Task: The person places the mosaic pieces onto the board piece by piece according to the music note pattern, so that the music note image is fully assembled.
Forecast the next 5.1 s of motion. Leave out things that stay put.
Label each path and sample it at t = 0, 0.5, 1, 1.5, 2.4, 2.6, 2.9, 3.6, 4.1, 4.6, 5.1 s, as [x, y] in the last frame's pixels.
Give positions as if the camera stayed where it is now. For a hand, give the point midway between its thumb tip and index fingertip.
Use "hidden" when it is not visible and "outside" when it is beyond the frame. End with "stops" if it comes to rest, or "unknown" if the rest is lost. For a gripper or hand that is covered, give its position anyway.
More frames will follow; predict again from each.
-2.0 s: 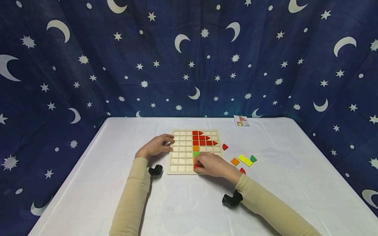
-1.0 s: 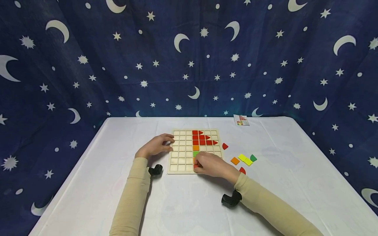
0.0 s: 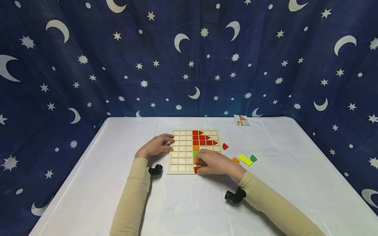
red quarter-circle mosaic tile: [225, 146] [225, 146] [225, 146] [225, 146] [225, 146] [225, 146] [225, 146] [225, 146] [226, 148] [224, 142] [198, 147]
right hand: [199, 170] [198, 169] [197, 169] [199, 166] [256, 141] [252, 146] [240, 152] [225, 149] [226, 150] [226, 145] [200, 149]

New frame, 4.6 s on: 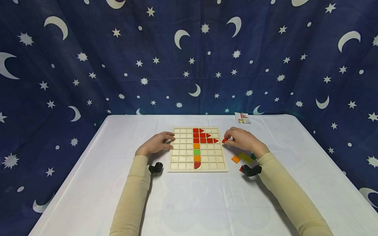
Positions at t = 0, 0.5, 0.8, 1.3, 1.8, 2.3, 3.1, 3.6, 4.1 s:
red quarter-circle mosaic tile: [225, 140] [199, 146] [184, 151] stops
red quarter-circle mosaic tile: [242, 168] hidden hidden hidden hidden hidden [243, 169] [241, 167] [237, 161]
right hand: [226, 143] [200, 147] [185, 153] [182, 154] [183, 155] [202, 141] [246, 168] [243, 170] [240, 164]

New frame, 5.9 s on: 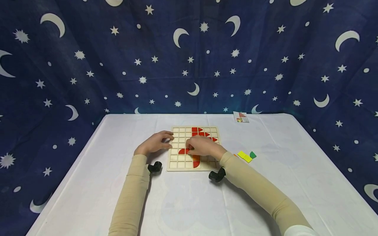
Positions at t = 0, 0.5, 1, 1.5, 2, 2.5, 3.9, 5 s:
orange square mosaic tile: [234, 158] [234, 158] [234, 158] [235, 158] [235, 158] [230, 154] [181, 158] [181, 158]
right hand: [189, 153] [195, 148] [238, 148] [238, 159] [237, 160] [232, 155] [184, 159] [223, 145]

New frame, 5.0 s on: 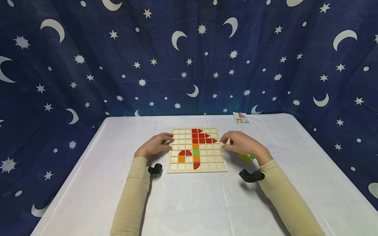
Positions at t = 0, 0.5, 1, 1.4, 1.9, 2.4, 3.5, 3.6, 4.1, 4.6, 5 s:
yellow square mosaic tile: [242, 156] [241, 155] [235, 153] [234, 152] [223, 145] [196, 153] [188, 159] stops
right hand: [223, 146] [243, 157] [237, 155] [236, 155] [224, 147] [198, 155] [189, 160] stops

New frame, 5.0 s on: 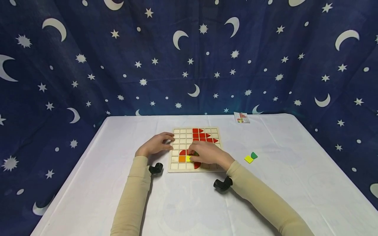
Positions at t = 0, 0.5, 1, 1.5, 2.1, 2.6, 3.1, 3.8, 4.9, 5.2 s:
yellow square mosaic tile: [249, 159] [249, 159] [249, 159] [249, 159] [247, 158] [247, 157] [245, 157] [241, 154] [184, 163] [186, 163]
right hand: [191, 158] [233, 143] [252, 151] [250, 161] [249, 160] [249, 159] [247, 158] [242, 156] [185, 165] [187, 165]

